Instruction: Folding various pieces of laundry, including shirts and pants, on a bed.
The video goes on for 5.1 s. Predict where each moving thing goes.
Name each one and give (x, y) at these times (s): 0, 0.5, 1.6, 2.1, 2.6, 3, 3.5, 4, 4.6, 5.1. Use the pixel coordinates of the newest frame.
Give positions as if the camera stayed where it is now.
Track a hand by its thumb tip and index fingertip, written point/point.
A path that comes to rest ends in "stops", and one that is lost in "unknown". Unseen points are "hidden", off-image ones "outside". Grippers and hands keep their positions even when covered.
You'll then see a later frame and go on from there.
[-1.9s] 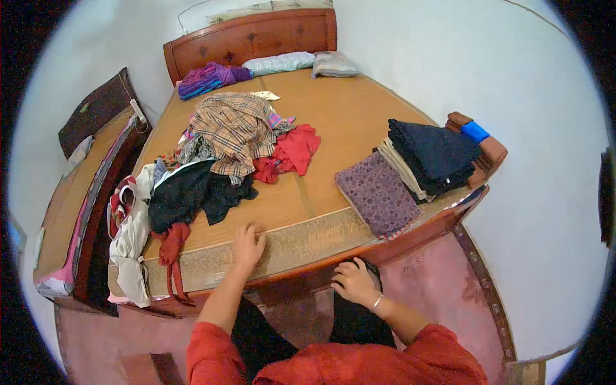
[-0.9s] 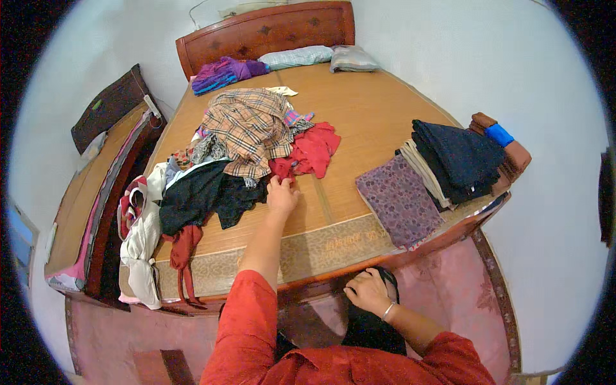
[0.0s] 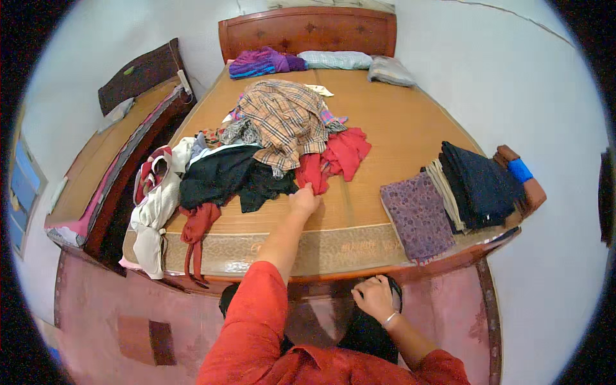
red T-shirt with a colorful print: (339, 157) (328, 192) (323, 230) (327, 226) (331, 224) (311, 239) (308, 242) (313, 241) (310, 237) (306, 236)
left hand: (320, 199)/(309, 187) (296, 242)/(295, 236) (277, 294)/(270, 289) (296, 264)/(292, 256) (302, 234)/(300, 231) (213, 245)/(218, 239) (215, 265)/(218, 261) (228, 266)/(229, 261) (242, 268)/(240, 263) (244, 266)/(241, 264)
right hand: (354, 293)/(359, 291) (355, 293)/(359, 291) (386, 250)/(381, 243) (376, 259)/(373, 253) (377, 256)/(377, 250) (389, 249)/(384, 243) (383, 252)/(382, 242) (374, 262)/(376, 245) (386, 222)/(385, 211) (353, 205)/(352, 203)

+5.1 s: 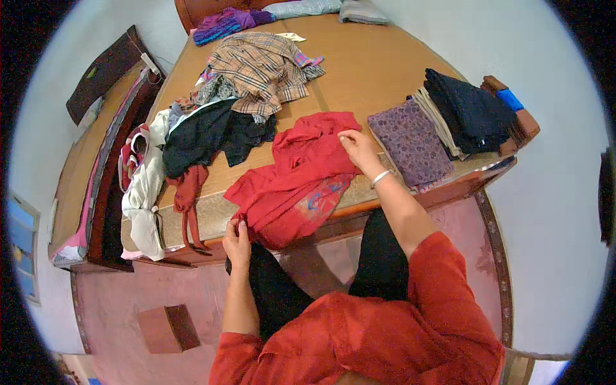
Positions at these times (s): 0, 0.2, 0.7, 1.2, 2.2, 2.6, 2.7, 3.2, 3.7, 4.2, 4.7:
red T-shirt with a colorful print: (298, 177) (299, 176) (296, 177) (279, 191) (303, 211) (305, 211) (302, 213) (314, 204) (317, 198) (334, 219) (322, 217)
left hand: (241, 222)/(238, 221) (245, 222)/(242, 222) (223, 212)/(224, 210) (140, 210)/(144, 200) (230, 200)/(226, 196) (216, 224)/(214, 219) (213, 228)/(209, 224) (290, 160)/(285, 158) (308, 153)/(304, 153) (320, 204)/(319, 200) (303, 197)/(301, 188)
right hand: (342, 138)/(340, 137) (325, 140)/(329, 131) (342, 114)/(346, 110) (472, 146)/(472, 135) (363, 188)/(364, 180) (358, 183)/(359, 176) (352, 185)/(355, 178) (351, 188)/(356, 181) (338, 205)/(340, 196) (330, 209)/(333, 198) (342, 227)/(345, 216)

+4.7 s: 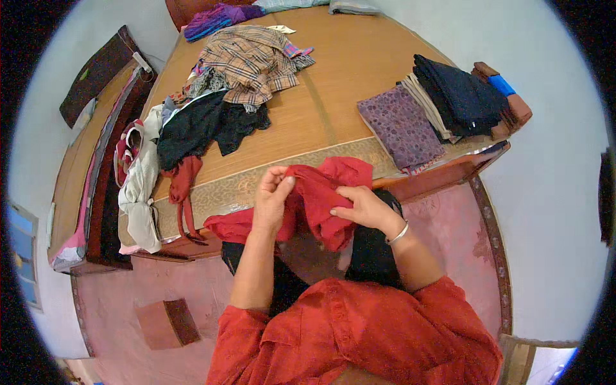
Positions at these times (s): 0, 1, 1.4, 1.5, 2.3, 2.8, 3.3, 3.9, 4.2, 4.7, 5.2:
red T-shirt with a colorful print: (314, 199) (303, 213) (305, 197) (308, 196) (309, 239) (345, 172) (301, 161) (315, 180) (322, 179) (325, 180) (323, 158)
left hand: (294, 180)/(292, 171) (276, 188)/(277, 182) (271, 177)/(268, 171) (274, 178)/(270, 171) (314, 207)/(310, 193) (266, 212)/(263, 201) (210, 152)/(204, 146) (262, 156)/(262, 152) (271, 154)/(274, 148) (272, 144)/(272, 142) (230, 122)/(230, 112)
right hand: (334, 209)/(337, 198) (338, 197)/(333, 193) (353, 182)/(353, 174) (354, 178)/(354, 169) (333, 213)/(333, 202) (384, 73)/(372, 56) (407, 99)/(404, 92) (412, 168)/(406, 162) (413, 173)/(408, 168) (412, 174)/(409, 168) (437, 156)/(434, 146)

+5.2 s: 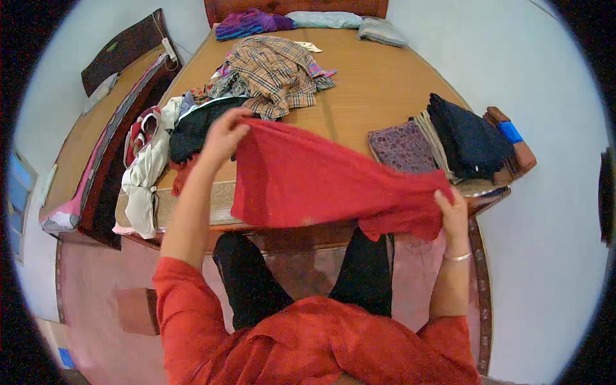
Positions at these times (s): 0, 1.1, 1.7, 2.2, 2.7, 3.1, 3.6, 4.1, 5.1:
red T-shirt with a colorful print: (327, 181) (298, 99) (293, 175) (290, 176) (289, 177) (272, 185) (271, 181) (274, 181) (278, 179)
left hand: (246, 130)/(248, 120) (145, 108)/(148, 100) (211, 215)/(211, 210) (217, 164)/(206, 159) (218, 149)/(211, 149) (192, 160)/(181, 156) (229, 184)/(218, 168) (229, 184)/(214, 167) (288, 227)/(287, 228)
right hand: (436, 195)/(434, 185) (409, 72)/(405, 61) (342, 217)/(340, 209) (348, 185)/(351, 171) (351, 186)/(355, 172) (332, 184)/(339, 168) (305, 137)/(309, 129) (324, 123)/(330, 126) (337, 215)/(342, 207)

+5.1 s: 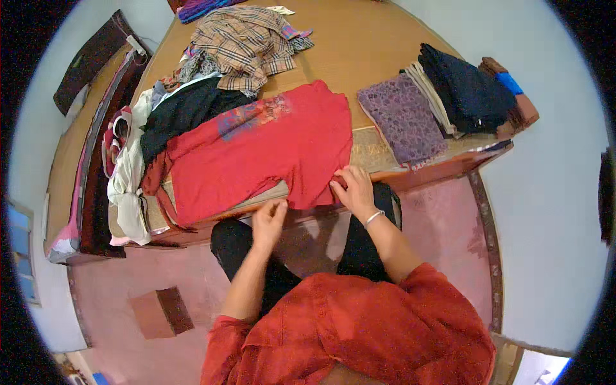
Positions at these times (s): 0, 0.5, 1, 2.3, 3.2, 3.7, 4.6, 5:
red T-shirt with a colorful print: (265, 154) (272, 150) (276, 152) (260, 150) (256, 159) (257, 158) (290, 150) (288, 152)
left hand: (283, 205)/(283, 205) (302, 196)/(303, 195) (302, 198)/(309, 200) (277, 164)/(264, 156) (199, 208)/(191, 205) (194, 209)/(192, 212) (272, 174)/(271, 166) (227, 130)/(221, 122)
right hand: (335, 184)/(339, 175) (330, 186)/(345, 193) (342, 178)/(327, 176) (338, 154)/(343, 150) (311, 161)/(313, 143) stops

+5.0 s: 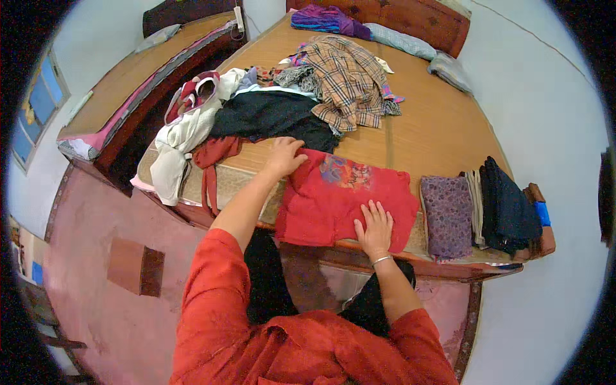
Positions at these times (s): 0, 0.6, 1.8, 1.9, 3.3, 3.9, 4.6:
left hand: (302, 152)/(299, 142) (330, 144)/(328, 138) (328, 159)/(322, 157) (341, 181)/(332, 175) (336, 184)/(325, 160) (336, 185)/(323, 162) unknown
right hand: (357, 221)/(365, 206) (357, 222)/(365, 207) (357, 222)/(365, 207) (357, 222)/(364, 207) (355, 221)/(364, 206) (353, 228)/(366, 210) (385, 250)/(388, 240)

